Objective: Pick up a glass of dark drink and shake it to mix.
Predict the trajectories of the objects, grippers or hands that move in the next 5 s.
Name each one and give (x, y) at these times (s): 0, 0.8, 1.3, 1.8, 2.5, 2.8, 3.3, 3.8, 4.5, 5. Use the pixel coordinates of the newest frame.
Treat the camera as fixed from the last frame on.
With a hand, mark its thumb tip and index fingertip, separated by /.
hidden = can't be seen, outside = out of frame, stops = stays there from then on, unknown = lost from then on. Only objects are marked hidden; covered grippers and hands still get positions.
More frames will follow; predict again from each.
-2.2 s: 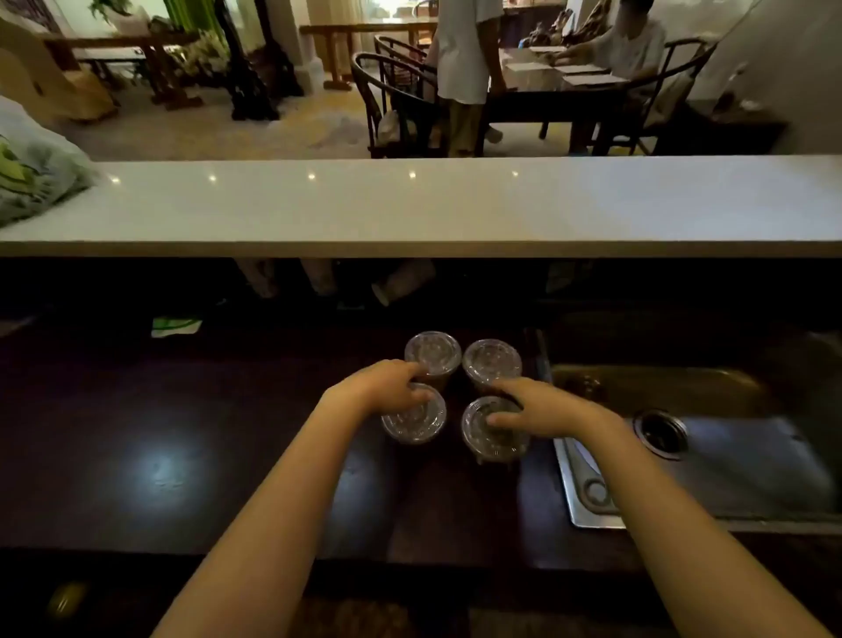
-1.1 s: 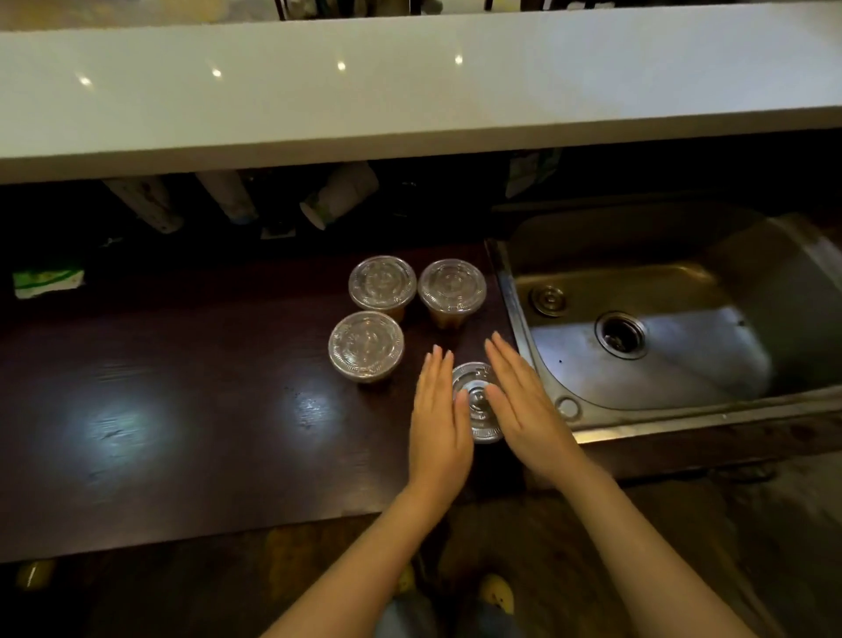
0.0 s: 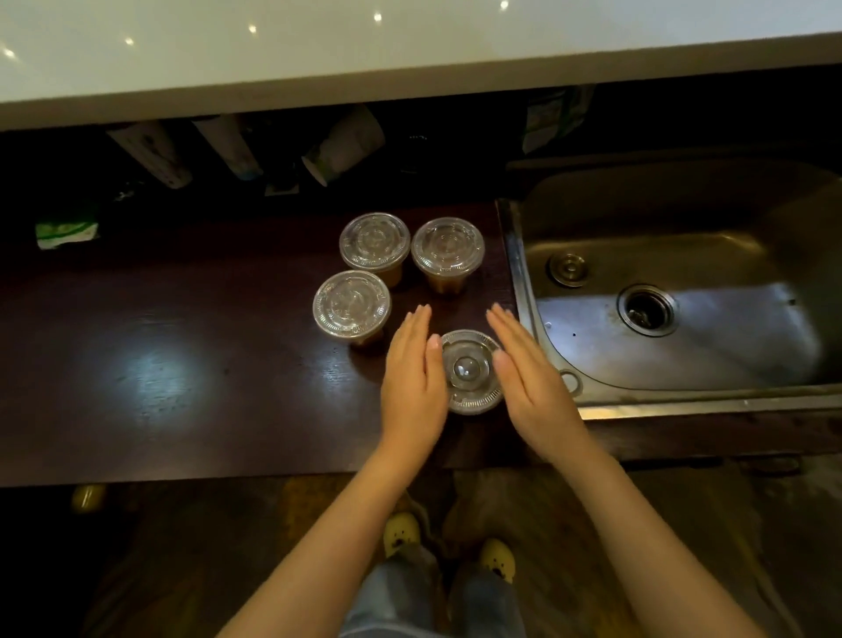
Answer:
lidded plastic cup of dark drink: (468, 372) (465, 366) (479, 363) (481, 357) (456, 363) (453, 368) (453, 351) (455, 352) (477, 211) (449, 151)
left hand: (435, 335)/(426, 304) (438, 347)/(442, 318) (509, 339)/(489, 300) (506, 340)/(485, 308) (469, 340)/(449, 301) (478, 348)/(474, 320) (472, 327)/(447, 297) (475, 327)/(455, 298) (533, 162)/(487, 93) (452, 238)/(399, 5)
right hand: (492, 347)/(486, 306) (492, 327)/(466, 322) (473, 399)/(477, 345) (458, 401)/(464, 334) (432, 404)/(454, 358) (437, 403)/(435, 340) (432, 397)/(442, 330) (434, 397)/(441, 332) (459, 272)/(491, 130) (527, 146)/(450, 139)

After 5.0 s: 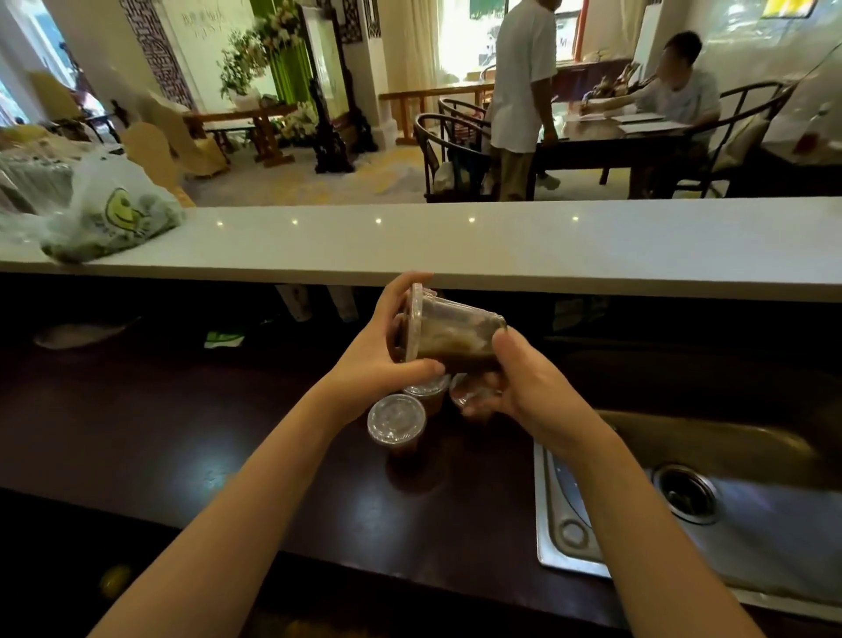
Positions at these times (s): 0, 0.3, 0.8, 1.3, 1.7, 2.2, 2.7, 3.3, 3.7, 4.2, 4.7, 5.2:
lidded plastic cup of dark drink: (453, 330) (435, 318) (425, 305) (407, 303) (437, 289) (441, 298) (456, 284) (461, 251) (459, 224) (460, 236) (467, 226) (453, 216)
left hand: (446, 370)/(437, 273) (425, 304)/(426, 274) (422, 335)/(421, 261) (405, 276)/(430, 286) (433, 311)/(436, 245) (447, 286)/(444, 258) (458, 300)/(449, 248) (436, 247)/(454, 245) (442, 246)/(455, 218) (446, 259)/(459, 230) (445, 245)/(444, 232) (441, 211)/(462, 218)
right hand: (483, 333)/(462, 323) (440, 333)/(457, 297) (465, 294)/(442, 310) (422, 330)/(442, 283) (472, 278)/(454, 290) (445, 313)/(459, 271) (486, 288)/(465, 280) (477, 223)/(473, 224) (451, 209)/(467, 187) (448, 222)/(465, 199) (459, 204)/(480, 191) (467, 204)/(476, 162)

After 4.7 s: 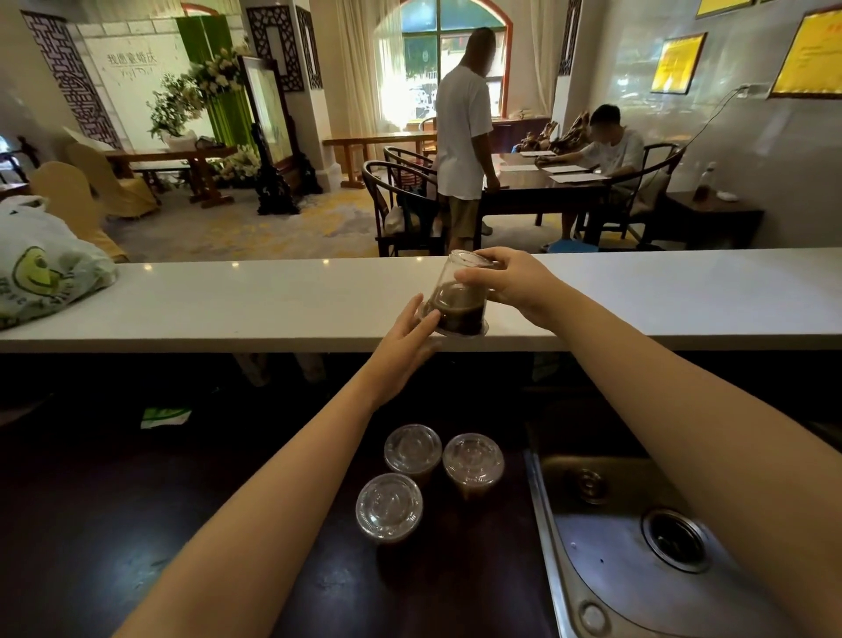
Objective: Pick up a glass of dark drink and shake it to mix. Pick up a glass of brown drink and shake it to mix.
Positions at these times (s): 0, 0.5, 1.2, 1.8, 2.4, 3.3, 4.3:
lidded plastic cup of dark drink: (462, 293) (451, 286) (432, 271) (390, 290) (319, 402) (310, 477) (302, 481)
lidded plastic cup of brown drink: (389, 510) (389, 510) (389, 510) (389, 510) (389, 510) (382, 533) (399, 569)
left hand: (439, 312)/(432, 295) (441, 282)/(452, 282) (443, 248)/(443, 242) (419, 268)/(413, 242) (337, 421)/(328, 370) (330, 499)/(312, 439) (368, 550)/(377, 527)
right hand: (454, 271)/(468, 255) (465, 273)/(466, 228) (431, 292)/(433, 257) (377, 310)/(398, 279) (380, 524)/(365, 448) (360, 563)/(363, 485) (407, 538)/(388, 520)

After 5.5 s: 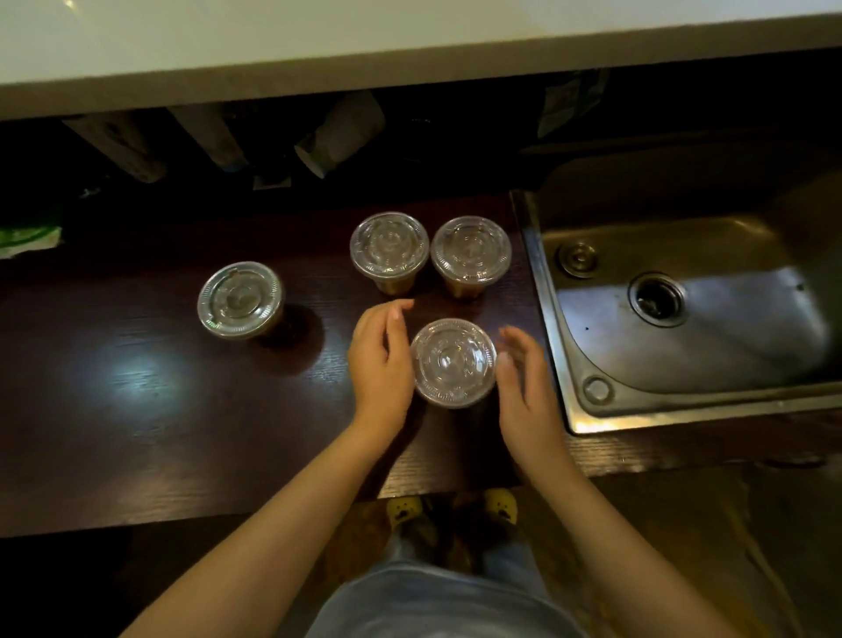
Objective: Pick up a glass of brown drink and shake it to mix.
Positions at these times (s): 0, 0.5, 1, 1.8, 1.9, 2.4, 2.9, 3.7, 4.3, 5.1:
lidded plastic cup of brown drink: (454, 363) (456, 360) (462, 357) (478, 354) (476, 354) (464, 360) (457, 351) (454, 344) (503, 144) outside
left hand: (394, 309)/(414, 301) (420, 339)/(431, 313) (449, 323)/(447, 299) (508, 333)/(496, 311) (507, 336)/(497, 307) (483, 325)/(477, 300) (477, 319)/(456, 287) (482, 324)/(451, 288) outside/(505, 73) (522, 76)/outside
right hand: (496, 351)/(498, 325) (478, 310)/(449, 319) (498, 328)/(473, 316) (455, 389)/(447, 334) (449, 389)/(448, 337) (453, 393)/(456, 328) (438, 391)/(450, 325) (435, 388)/(441, 324) (472, 215)/(505, 72) outside

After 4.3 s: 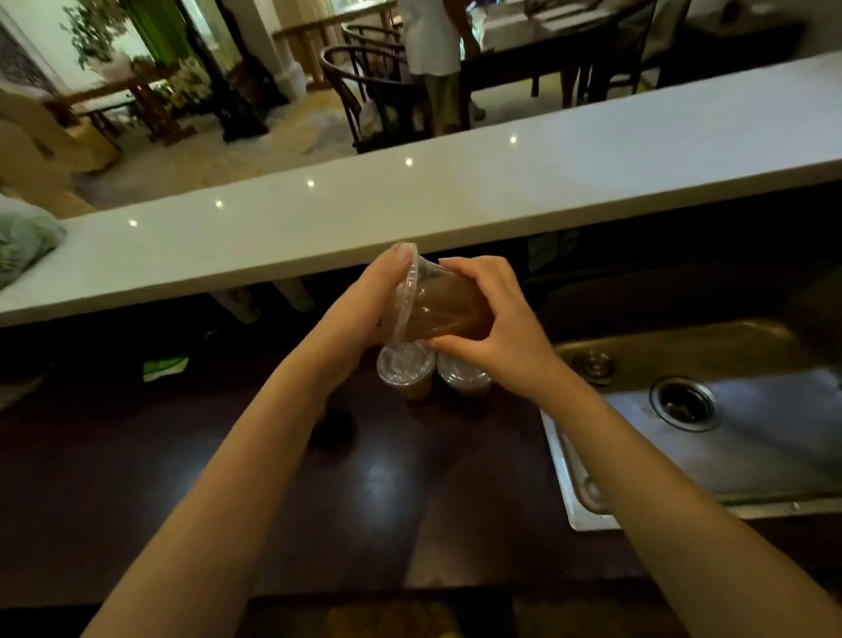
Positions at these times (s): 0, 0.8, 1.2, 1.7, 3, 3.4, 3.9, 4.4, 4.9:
lidded plastic cup of brown drink: (438, 301) (409, 245) (415, 261) (425, 250) (428, 229) (423, 203) (398, 137) (403, 138) (414, 137)
left hand: (418, 243)/(441, 263) (414, 281)/(384, 178) (399, 226)/(425, 223) (431, 278)/(406, 171) (412, 239)/(405, 183) (424, 229)/(389, 178) (399, 172)/(377, 119) (407, 176)/(396, 136) (417, 174)/(410, 135)
right hand: (427, 341)/(440, 264) (432, 201)/(415, 234) (432, 289)/(425, 214) (444, 217)/(438, 236) (439, 236)/(442, 193) (447, 186)/(429, 173) (379, 118)/(394, 79) (374, 119)/(388, 89) (388, 121)/(404, 87)

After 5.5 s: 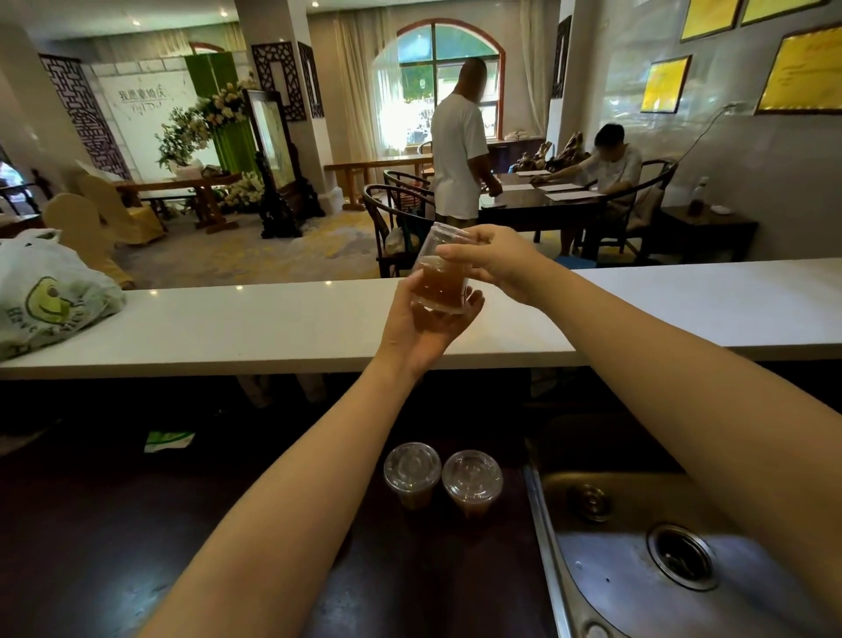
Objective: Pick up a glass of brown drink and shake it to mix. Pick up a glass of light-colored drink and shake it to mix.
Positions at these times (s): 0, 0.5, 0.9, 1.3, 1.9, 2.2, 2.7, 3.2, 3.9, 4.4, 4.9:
lidded plastic cup of brown drink: (445, 270) (437, 269) (412, 270) (397, 332) (379, 399) (355, 418) (347, 441) (345, 447) (337, 451) stops
lidded plastic cup of light-colored drink: (413, 474) (413, 474) (413, 474) (413, 474) (413, 474) (401, 467) (404, 471) (400, 480) (410, 548) (416, 556) (420, 555)
left hand: (432, 267)/(458, 274) (439, 265)/(435, 254) (419, 266)/(422, 241) (414, 320)/(410, 279) (382, 411)/(389, 357) (363, 437)/(362, 383) (357, 463)/(350, 413) (360, 469)/(346, 416) (386, 522)/(393, 505) (391, 532)/(402, 515) (403, 523)/(416, 507)
right hand: (437, 252)/(442, 246) (457, 294)/(432, 245) (402, 300)/(410, 258) (392, 352)/(403, 322) (369, 432)/(381, 386) (385, 488)/(400, 425) (391, 500)/(400, 436) (385, 511)/(394, 445) (385, 576)/(409, 502) (427, 531)/(415, 516) (437, 533)/(426, 516)

